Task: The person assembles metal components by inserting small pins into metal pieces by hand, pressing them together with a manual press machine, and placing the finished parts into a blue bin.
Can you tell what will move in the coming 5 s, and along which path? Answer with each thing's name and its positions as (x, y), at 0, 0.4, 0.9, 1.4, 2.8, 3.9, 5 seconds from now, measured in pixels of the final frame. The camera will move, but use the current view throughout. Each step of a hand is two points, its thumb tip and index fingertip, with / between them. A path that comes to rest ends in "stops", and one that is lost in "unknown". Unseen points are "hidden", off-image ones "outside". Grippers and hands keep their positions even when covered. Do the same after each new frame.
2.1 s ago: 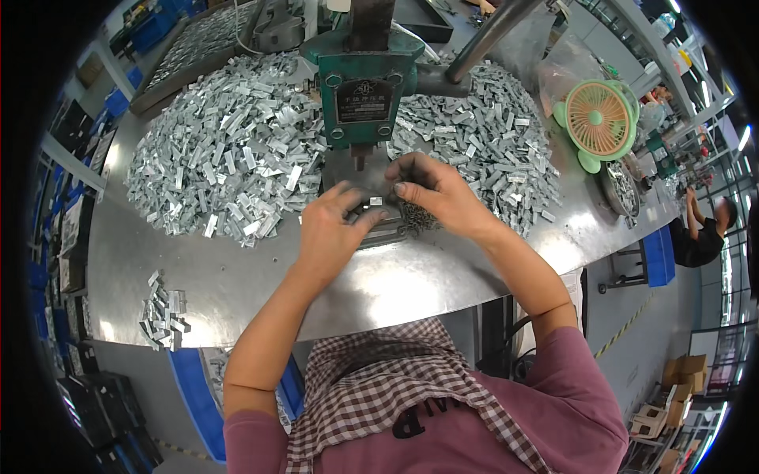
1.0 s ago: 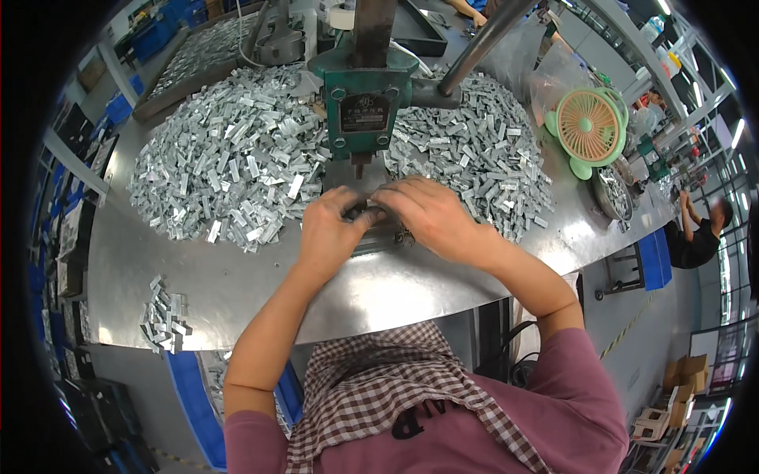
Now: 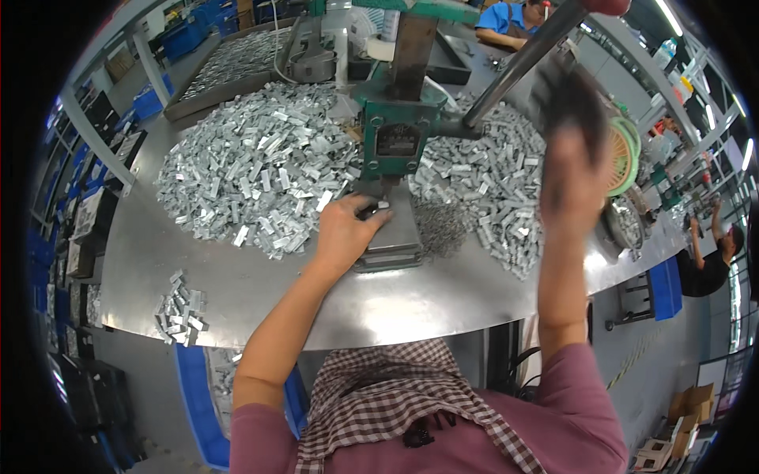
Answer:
press lever with red knob: (524, 59) (535, 130) (508, 87) (533, 141) (461, 102) stops
small silver metal piece: (378, 206) (366, 213) (243, 275) (376, 208) hidden hidden hidden
small silver metal piece: hidden hidden hidden hidden hidden (355, 293) (382, 267)
left hand: (389, 215)/(376, 202) (375, 224)/(366, 211) (252, 278)/(247, 264) (386, 219)/(370, 209) (235, 237)/(232, 228) (358, 290)/(359, 280) (385, 269)/(381, 257)
right hand: (554, 125)/(566, 74) (530, 104)/(530, 59) outside (588, 122)/(530, 142) (475, 192)/(477, 178) (403, 314)/(391, 306) (445, 262)/(448, 245)

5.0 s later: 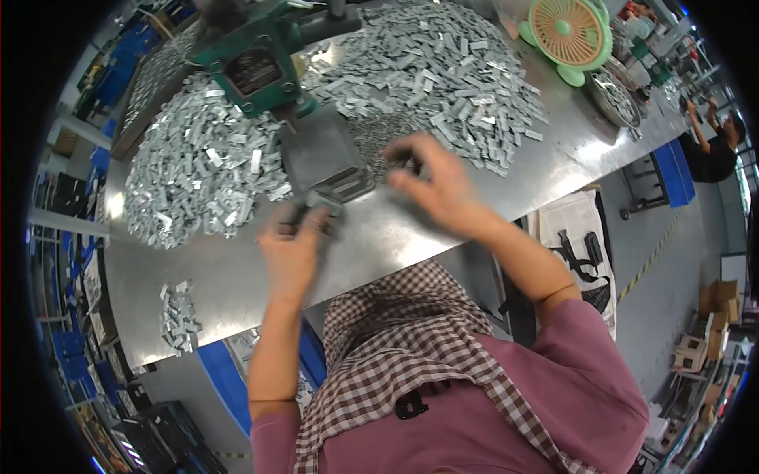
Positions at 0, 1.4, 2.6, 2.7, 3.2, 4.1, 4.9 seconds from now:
press lever with red knob: (337, 7) (337, 7) (337, 7) (337, 7) (337, 7) (337, 7) outside
small silver metal piece: (325, 206) (320, 156) (303, 168) (323, 160) (325, 157) (310, 142) (209, 271)
left hand: (327, 208)/(324, 196) (327, 165)/(314, 155) (317, 180)/(309, 162) (333, 170)/(321, 161) (342, 165)/(325, 153) (326, 147)/(311, 142) (216, 271)/(212, 261)
right hand: (394, 178)/(394, 158) (343, 155)/(332, 142) (405, 191)/(407, 177) (406, 171)/(408, 156) (337, 144)/(328, 132) outside unknown

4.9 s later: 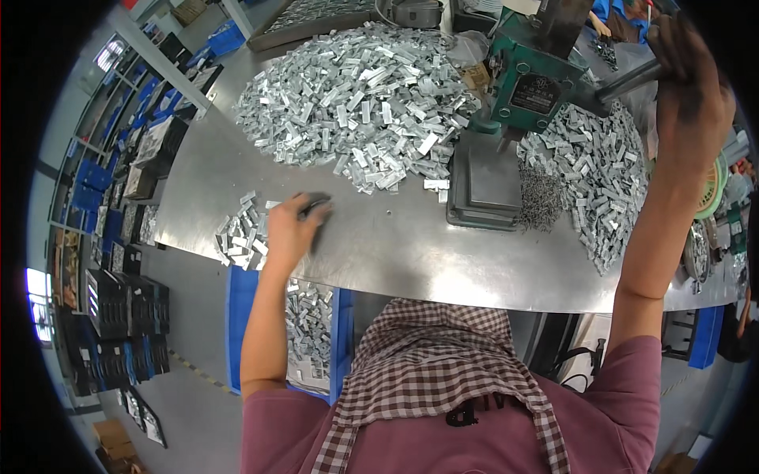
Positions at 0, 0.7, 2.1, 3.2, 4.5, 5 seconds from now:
small silver metal piece: hidden hidden (491, 221) (445, 223) (495, 177) (493, 175)
left hand: (326, 210)/(325, 199) (332, 164)/(331, 147) (493, 233)/(494, 209) (443, 220)/(448, 208) (493, 187)/(492, 168) (495, 185)/(492, 169)

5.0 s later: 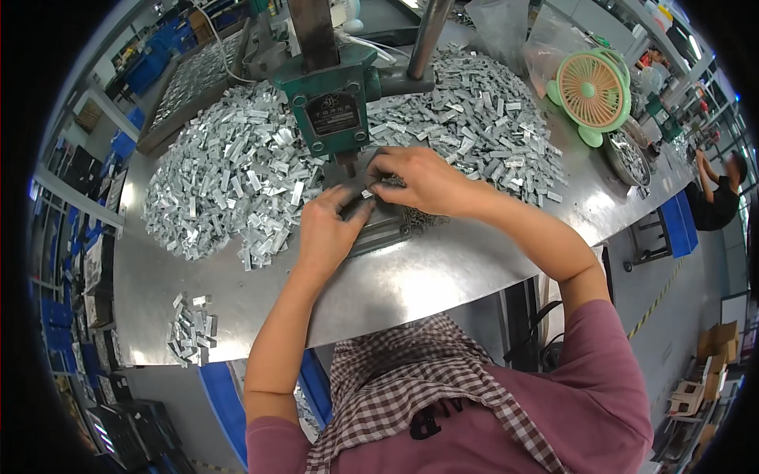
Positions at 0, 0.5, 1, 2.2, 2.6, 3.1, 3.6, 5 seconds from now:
small silver metal piece: (363, 197) (350, 187) (325, 191) (357, 206) (357, 208) (365, 202) (363, 205) hidden
left hand: (368, 206)/(360, 191) (356, 192)/(344, 184) (332, 194)/(325, 179) (369, 218)/(361, 204) (366, 218)/(360, 208) (377, 211)/(365, 196) (378, 212)/(367, 199) (247, 262)/(236, 256)
right hand: (379, 191)/(376, 174) (520, 20)/outside (466, 54)/(470, 35) (416, 152)/(415, 145) (411, 157)/(413, 145) (382, 195)/(379, 182) (380, 204)/(373, 188) outside

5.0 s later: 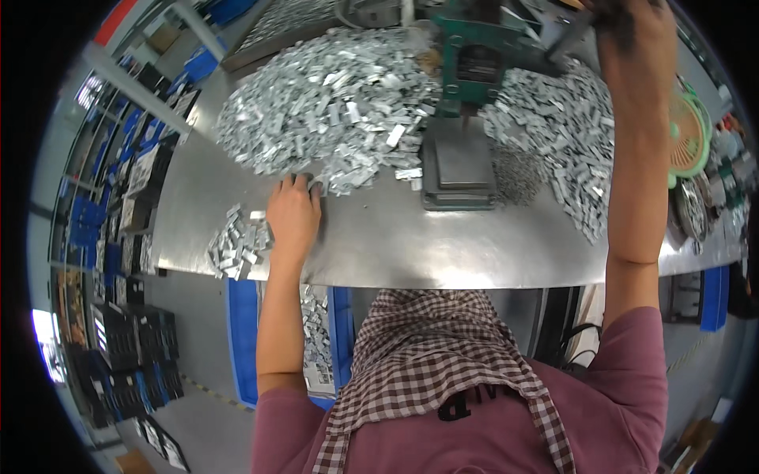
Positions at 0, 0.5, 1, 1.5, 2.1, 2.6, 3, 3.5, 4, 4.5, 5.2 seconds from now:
press lever with red knob: (581, 26) (545, 39) stops
small silver metal piece: hidden hidden (416, 204) (455, 222) (436, 215) (429, 217) (442, 266) (450, 225) (465, 225) (472, 223) (460, 210)
flat gray metal plate: hidden hidden (530, 225) (516, 221) (486, 239) (467, 242) (463, 246) (460, 231) (476, 227) (475, 226) hidden
left hand: (314, 193)/(305, 184) (316, 175)/(317, 166) (425, 210)/(425, 202) (463, 232)/(465, 221) (444, 225)/(450, 211) (434, 224)/(440, 205) (441, 273)/(452, 258) (452, 244)/(454, 209) (471, 231)/(474, 214) (466, 231)/(475, 206) (465, 214)/(466, 198)

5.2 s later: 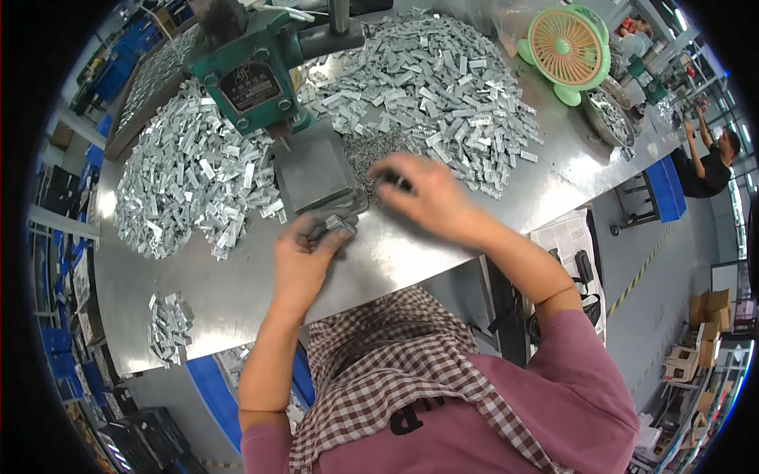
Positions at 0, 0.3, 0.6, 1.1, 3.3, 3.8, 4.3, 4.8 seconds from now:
small silver metal piece: (338, 224) (314, 182) (312, 175) (322, 172) (318, 176) (320, 176) (315, 176) (301, 159)
left hand: (343, 227)/(341, 209) (315, 192)/(310, 178) (321, 185)/(312, 171) (329, 184)/(317, 166) (331, 188)/(316, 175) (333, 183)/(317, 166) (331, 183)/(316, 169) (315, 165)/(297, 157)
right hand: (382, 194)/(376, 176) (389, 176)/(388, 162) (384, 164)/(380, 160) (335, 164)/(335, 155) (375, 155)/(372, 153) (337, 167)/(328, 157) (339, 173)/(318, 160) unknown

